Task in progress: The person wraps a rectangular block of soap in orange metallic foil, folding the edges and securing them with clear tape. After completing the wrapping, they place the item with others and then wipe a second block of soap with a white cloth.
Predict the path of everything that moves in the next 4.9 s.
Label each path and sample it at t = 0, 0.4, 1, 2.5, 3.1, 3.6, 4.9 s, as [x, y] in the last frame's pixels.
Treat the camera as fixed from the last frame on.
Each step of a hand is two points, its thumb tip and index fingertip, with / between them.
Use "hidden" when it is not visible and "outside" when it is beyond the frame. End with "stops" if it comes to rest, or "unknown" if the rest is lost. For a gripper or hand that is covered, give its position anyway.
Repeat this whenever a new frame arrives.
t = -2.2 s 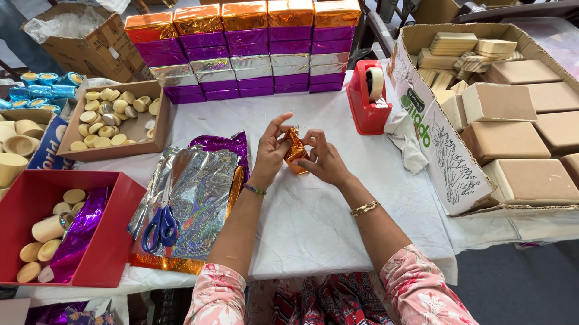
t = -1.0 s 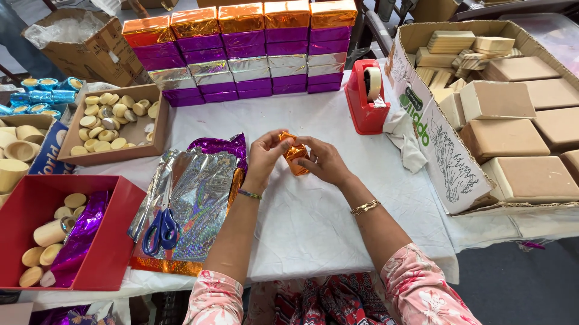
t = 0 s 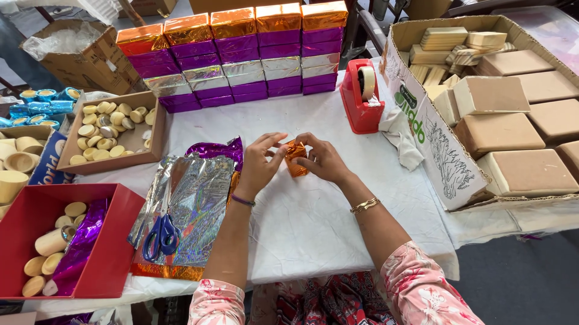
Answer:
left hand: [286, 146]/[288, 133] [285, 148]/[287, 141] [282, 144]/[286, 135] [295, 155]/[297, 147] stops
right hand: [295, 161]/[297, 142] [293, 162]/[297, 141] [292, 163]/[292, 137] [297, 158]/[302, 147] [381, 91]/[382, 91] [373, 97]/[373, 102] [371, 107]/[376, 103]

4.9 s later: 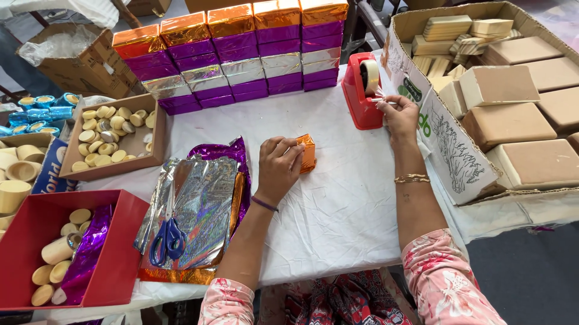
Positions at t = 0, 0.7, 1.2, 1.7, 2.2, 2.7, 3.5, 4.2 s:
left hand: [301, 153]/[302, 147] [301, 152]/[302, 148] [301, 153]/[302, 147] [299, 155]/[297, 143] [297, 155]/[294, 138] [294, 152]/[290, 135] [294, 155]/[290, 135] [297, 159]/[300, 128]
right hand: [379, 101]/[384, 97] [381, 105]/[394, 101] [377, 108]/[385, 110] [370, 119]/[377, 117] [314, 139]/[314, 138] [310, 137]/[324, 116] [309, 143]/[319, 138] [307, 141]/[320, 143]

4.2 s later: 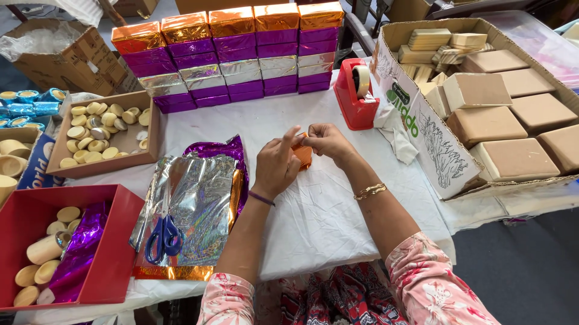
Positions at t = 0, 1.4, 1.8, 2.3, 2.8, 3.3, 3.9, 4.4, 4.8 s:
soap block wrapped in orange foil: [302, 153] [304, 133] [300, 146] [302, 144] [303, 145] [301, 153] [301, 149] [298, 157] [304, 148]
left hand: [293, 156]/[297, 125] [295, 152]/[283, 135] [280, 142]/[276, 121] [274, 137]/[273, 138] [281, 143]/[275, 127] [287, 147]/[289, 139] [273, 142]/[261, 127] [285, 152]/[291, 140] [287, 160]/[292, 148]
right hand: [302, 139]/[314, 141] [313, 143]/[309, 131] [304, 155]/[309, 137] [308, 152]/[314, 136] [311, 148]/[316, 132] [306, 157]/[303, 140] [310, 153]/[308, 137] [312, 158]/[304, 142] [305, 158]/[307, 137]

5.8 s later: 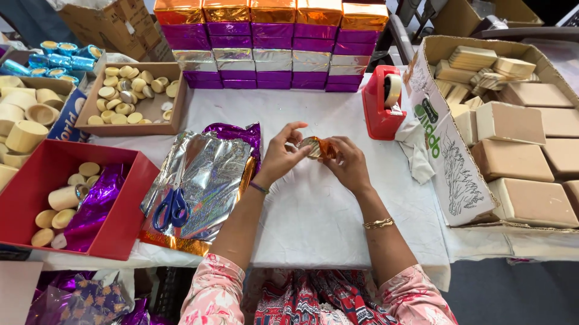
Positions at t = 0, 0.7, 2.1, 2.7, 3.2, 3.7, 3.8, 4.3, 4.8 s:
soap block wrapped in orange foil: [315, 148] [321, 144] [320, 156] [318, 154] [307, 135] [318, 134] [321, 134] stops
left hand: [309, 149]/[307, 127] [319, 151]/[317, 138] [316, 142]/[300, 112] [319, 146]/[311, 122] [302, 131]/[290, 114] [307, 139]/[305, 111] [309, 142]/[309, 120] [313, 149]/[312, 131] [314, 154]/[319, 132]
right hand: [322, 159]/[327, 140] [321, 155]/[325, 138] [323, 149]/[321, 146] [323, 147]/[323, 146] [307, 130]/[308, 127] [319, 126]/[316, 128] [318, 123]/[317, 120] [328, 120]/[340, 120] [331, 132]/[334, 133]

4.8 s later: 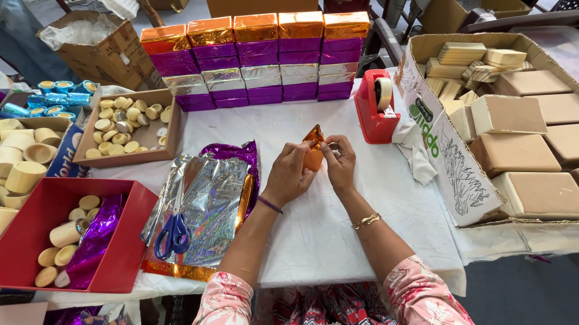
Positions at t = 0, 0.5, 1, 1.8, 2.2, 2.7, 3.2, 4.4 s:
left hand: [307, 167]/[309, 145] [300, 163]/[297, 145] [302, 147]/[287, 125] [304, 149]/[308, 144] [308, 155]/[308, 137] [293, 145]/[289, 121] [297, 145]/[296, 129] [299, 147]/[295, 125]
right hand: [322, 143]/[325, 144] [316, 147]/[315, 142] [303, 156]/[308, 146] [305, 154]/[317, 133] [309, 153]/[314, 145] [305, 155]/[316, 144] [304, 155]/[321, 143] [307, 157]/[305, 143]

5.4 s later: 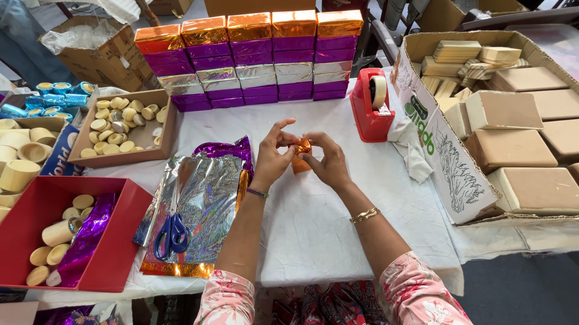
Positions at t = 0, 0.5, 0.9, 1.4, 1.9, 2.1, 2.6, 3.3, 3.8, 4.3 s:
left hand: [295, 145]/[294, 119] [298, 151]/[300, 125] [297, 152]/[299, 147] [295, 151]/[298, 148] [292, 150]/[295, 147] stops
right hand: [300, 157]/[301, 141] [302, 155]/[305, 146] [302, 153]/[304, 148] [305, 158]/[312, 155] [374, 110]/[369, 108] [382, 106]/[391, 109] [386, 104]/[387, 106] [383, 108]/[388, 105] [386, 117]/[397, 114] [383, 119]/[388, 119]

